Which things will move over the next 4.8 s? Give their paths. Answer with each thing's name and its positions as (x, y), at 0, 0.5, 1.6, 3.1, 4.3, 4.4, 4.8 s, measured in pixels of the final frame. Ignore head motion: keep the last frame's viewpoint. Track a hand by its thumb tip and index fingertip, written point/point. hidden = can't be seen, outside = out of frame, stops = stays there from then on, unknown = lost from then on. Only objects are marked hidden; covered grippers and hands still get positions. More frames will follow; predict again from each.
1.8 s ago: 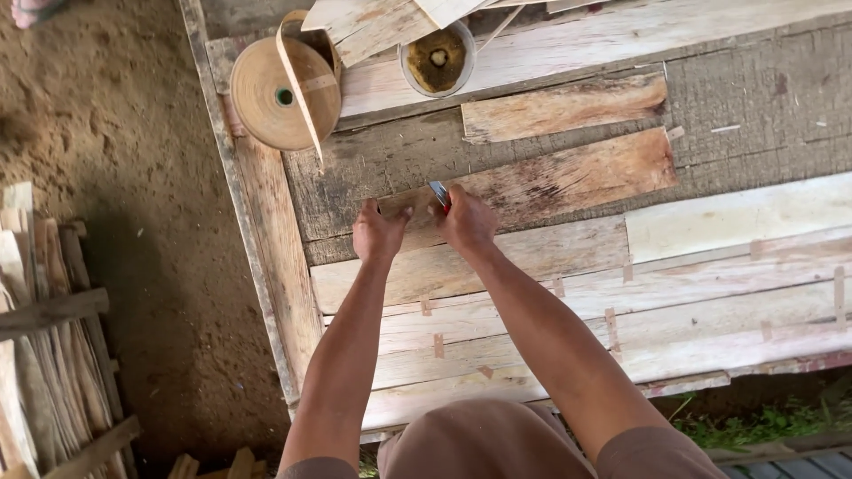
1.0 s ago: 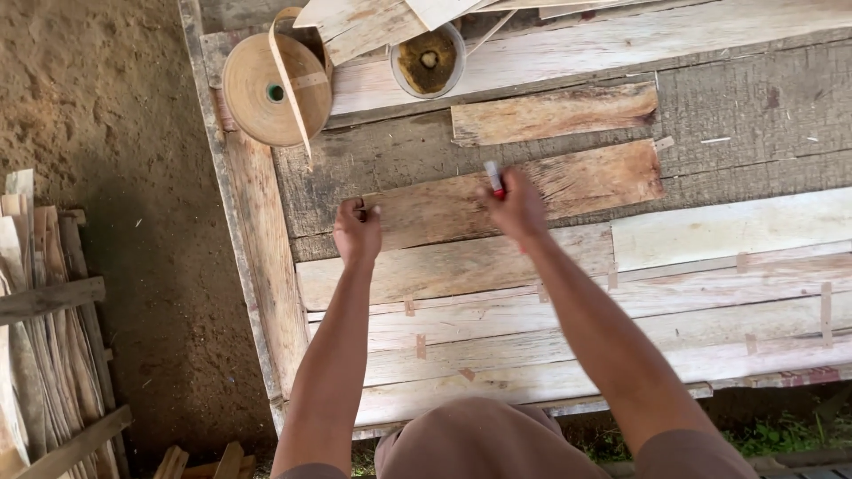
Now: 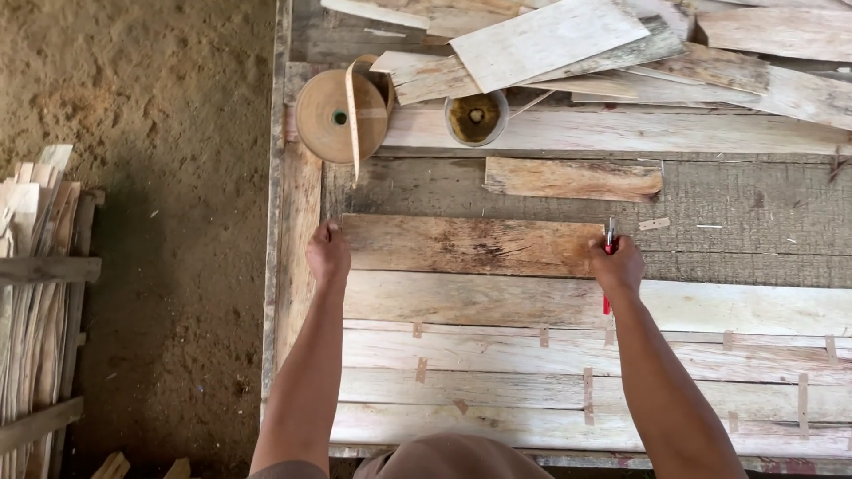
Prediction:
red utility knife: (610, 253) (594, 269) (582, 254) (557, 306) (543, 269) stops
wide orange-brown stained veneer strip: (475, 246) (458, 249) (449, 249) (446, 256) (448, 249) stops
left hand: (332, 227)/(341, 225) (346, 252)/(330, 225) (402, 268)/(371, 225) (526, 316)/(528, 271) (397, 252)/(351, 224) stops
right hand: (588, 243)/(605, 247) (567, 255)/(584, 256) (561, 263)/(581, 249) (565, 335)/(572, 281) (537, 284)/(539, 239) stops

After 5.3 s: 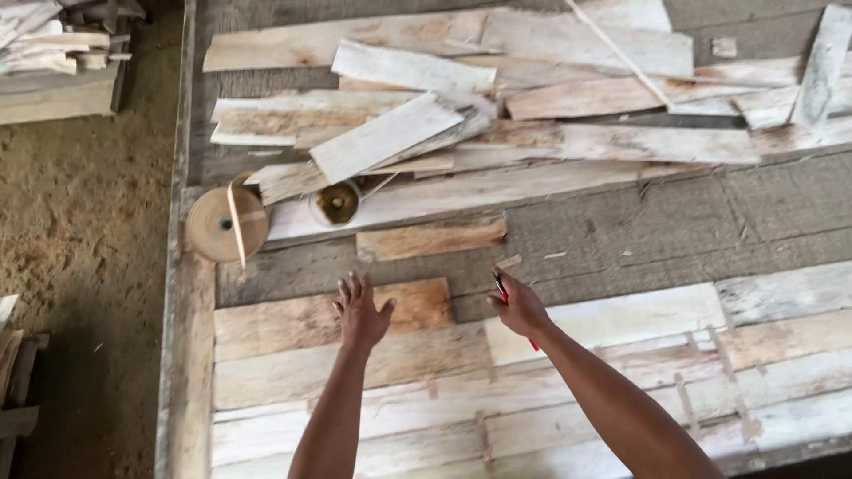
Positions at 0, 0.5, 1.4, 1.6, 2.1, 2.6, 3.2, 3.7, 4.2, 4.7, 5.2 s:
red utility knife: (507, 297) (609, 217) (474, 131) (473, 132) (544, 95) (571, 137) (592, 128) (610, 120) (563, 142) (561, 140) (610, 171)
short white veneer sheet: (386, 137) (386, 137) (374, 146) (373, 147) (361, 78) stops
grey mottled veneer strip: (433, 140) (433, 140) (412, 153) (402, 156) (411, 51) (473, 55) stops
cream veneer piece with a dark end: (293, 180) (293, 180) (293, 180) (293, 180) (352, 168) (354, 160) (344, 135) (339, 164) (340, 151) (348, 153) (348, 153)
long narrow brown veneer strip: (506, 136) (506, 136) (506, 136) (506, 136) (506, 136) (460, 135) (447, 139) (410, 107) (407, 118) stops
short beige rectangular veneer piece: hidden hidden hidden hidden hidden hidden (536, 25) (536, 25) (554, 17) (561, 20) (641, 76)
long pale veneer strip with dark smudges: (626, 142) (626, 142) (626, 142) (626, 142) (626, 142) (626, 142) (636, 118) (622, 128) stops
left hand: (393, 300)/(366, 275) (477, 240)/(458, 230) (438, 165)/(417, 179) (431, 168)/(413, 177) (419, 182)/(408, 186) (425, 174)/(418, 173) (405, 141)/(391, 132) (418, 177)/(404, 181) (425, 157)/(411, 154) (395, 168)/(385, 164) (419, 207)/(419, 201)
right hand: (488, 299)/(492, 269) (602, 219)/(604, 207) (478, 145)/(467, 121) (473, 138)/(468, 130) (532, 83)/(536, 82) (520, 156)/(521, 127) (539, 151)/(532, 137) (560, 103)/(562, 97) (525, 152)/(530, 130) (545, 151)/(552, 148) (588, 179)/(595, 176)

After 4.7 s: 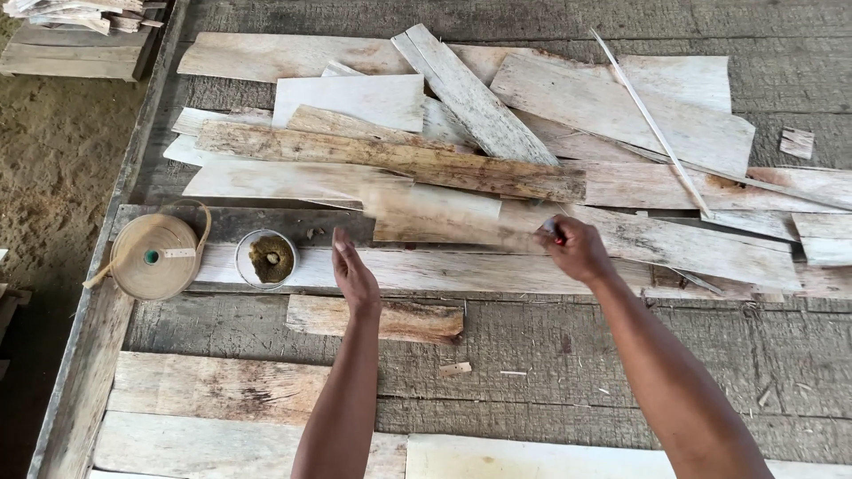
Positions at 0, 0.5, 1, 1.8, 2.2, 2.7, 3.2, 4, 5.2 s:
red utility knife: (558, 234) (606, 293) (598, 438) (600, 432) (595, 424) (589, 425) (586, 420) (583, 415) (644, 390)
short beige rectangular veneer piece: (459, 217) (495, 335) outside (490, 472) (482, 461) (478, 443) (476, 431) (475, 420) (522, 352)
left hand: (337, 242)/(334, 227) (344, 305)/(359, 285) (370, 428)/(381, 422) (375, 418)/(377, 402) (361, 421)/(369, 406) (380, 437)/(382, 399) (383, 436)/(384, 398) (362, 432)/(374, 393) (434, 351)/(416, 337)
right hand: (535, 242)/(545, 240) (576, 297)/(587, 293) (583, 442)/(584, 436) (576, 432)/(580, 408) (569, 421)/(578, 406) (566, 425)/(574, 407) (565, 425)/(572, 408) (567, 419)/(576, 409) (623, 367)/(629, 356)

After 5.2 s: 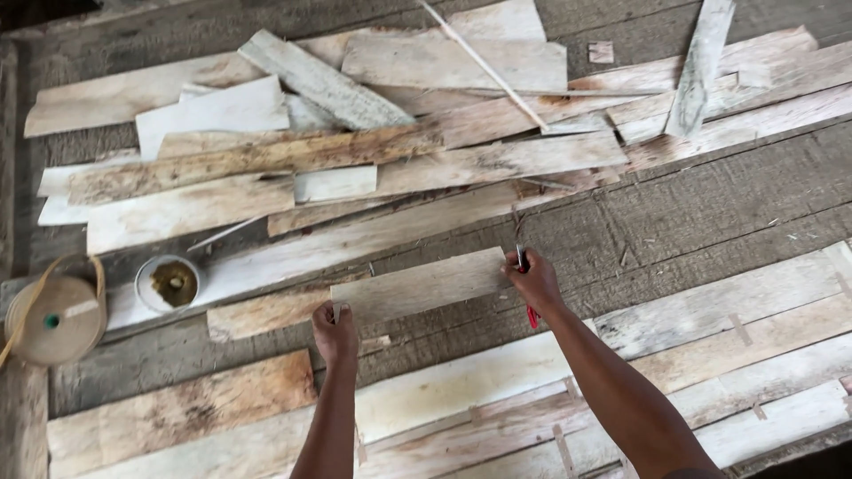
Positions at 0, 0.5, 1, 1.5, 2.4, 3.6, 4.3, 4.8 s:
red utility knife: (526, 282) (557, 171) (627, 184) (634, 165) (491, 347) (529, 433) (601, 346) (612, 319)
short beige rectangular veneer piece: (419, 285) (449, 167) (457, 161) stops
long pale veneer strip: (745, 90) (745, 90) (745, 90) (777, 74) (634, 188) (762, 298) (578, 201) (513, 203)
left hand: (344, 308)/(329, 304) (383, 184)/(368, 176) (482, 173)/(476, 161) (500, 180)/(497, 167) (484, 289)/(485, 295) (423, 448)/(423, 450) (574, 456)/(554, 429) (591, 370)/(558, 341)
right hand: (505, 269)/(509, 260) (538, 155)/(540, 150) (639, 144)/(644, 157) (641, 131)/(649, 137) (485, 314)/(499, 311) (543, 385)/(577, 358) (568, 316)/(584, 247) (566, 316)/(560, 247)

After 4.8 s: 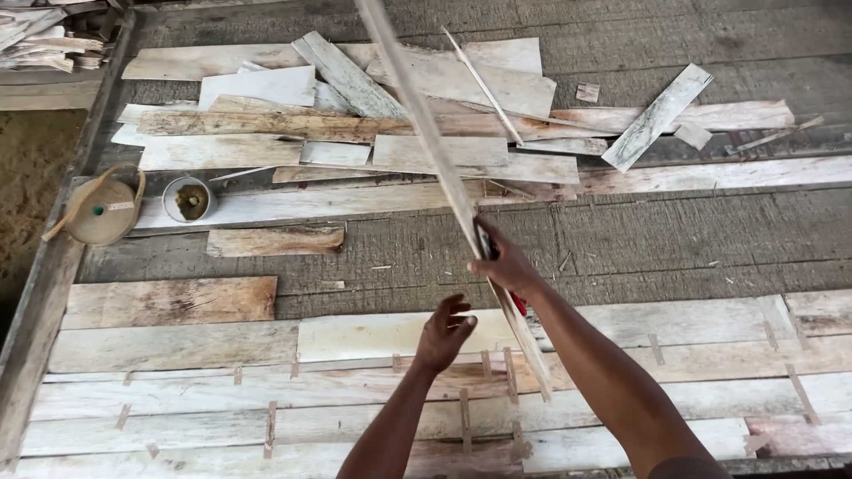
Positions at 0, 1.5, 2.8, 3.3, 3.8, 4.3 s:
red utility knife: (503, 279) (414, 267) (400, 271) (496, 289) (495, 294) (505, 294)
long pale veneer strip: (446, 173) (428, 293) (408, 272) (446, 275) (453, 280) (458, 279)
left hand: (477, 319)/(463, 296) (339, 337)/(334, 339) (341, 306)/(347, 309) (344, 304)/(352, 314) (377, 310)/(357, 276) (384, 320)/(384, 282)
right hand: (463, 266)/(475, 215) (409, 278)/(410, 267) (387, 295)/(386, 249) (464, 309)/(439, 269) (468, 314)/(451, 274) (478, 312)/(462, 272)

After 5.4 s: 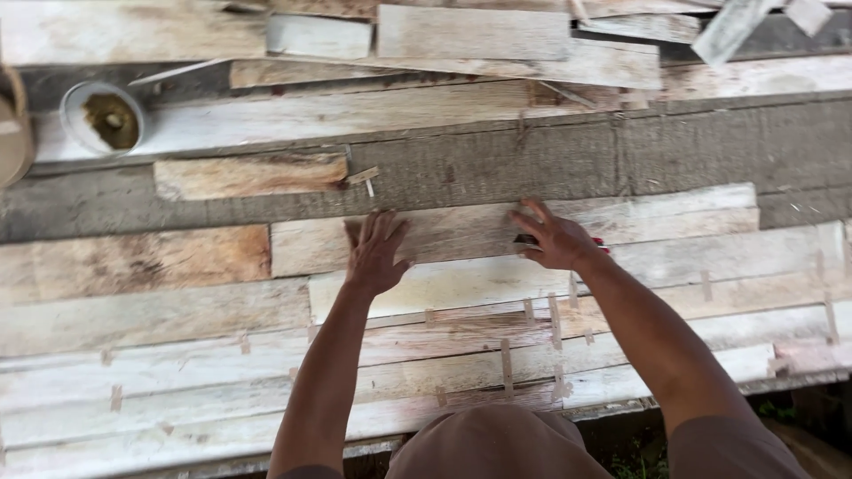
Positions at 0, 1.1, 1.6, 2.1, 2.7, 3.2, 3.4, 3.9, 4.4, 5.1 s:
red utility knife: (566, 242) (458, 245) (461, 245) (477, 247) (478, 247) (516, 240) (515, 239) (499, 235) (595, 103) outside
long pale veneer strip: (516, 229) (509, 226) (513, 225) (516, 229) (523, 227) (529, 225) (531, 225) (523, 225) (537, 225) (537, 225)
long pale veneer strip with dark smudges: (532, 69) (532, 69) (532, 69) (532, 69) (532, 69) (532, 69) (532, 69) (532, 69) (528, 70) outside
left hand: (411, 262)/(408, 225) (286, 249)/(264, 224) (304, 263)/(271, 229) (322, 272)/(288, 228) (314, 261)/(287, 226) (373, 243)/(345, 200) (376, 239)/(347, 200) (379, 235)/(349, 197) (414, 161)/(398, 140) (425, 123)/(403, 114)
right hand: (524, 253)/(509, 214) (412, 255)/(398, 214) (414, 255)/(399, 223) (426, 257)/(410, 223) (423, 254)/(408, 218) (461, 237)/(460, 193) (460, 238)/(463, 197) (463, 239)/(465, 193) (543, 94)/(547, 79) (633, 1)/outside

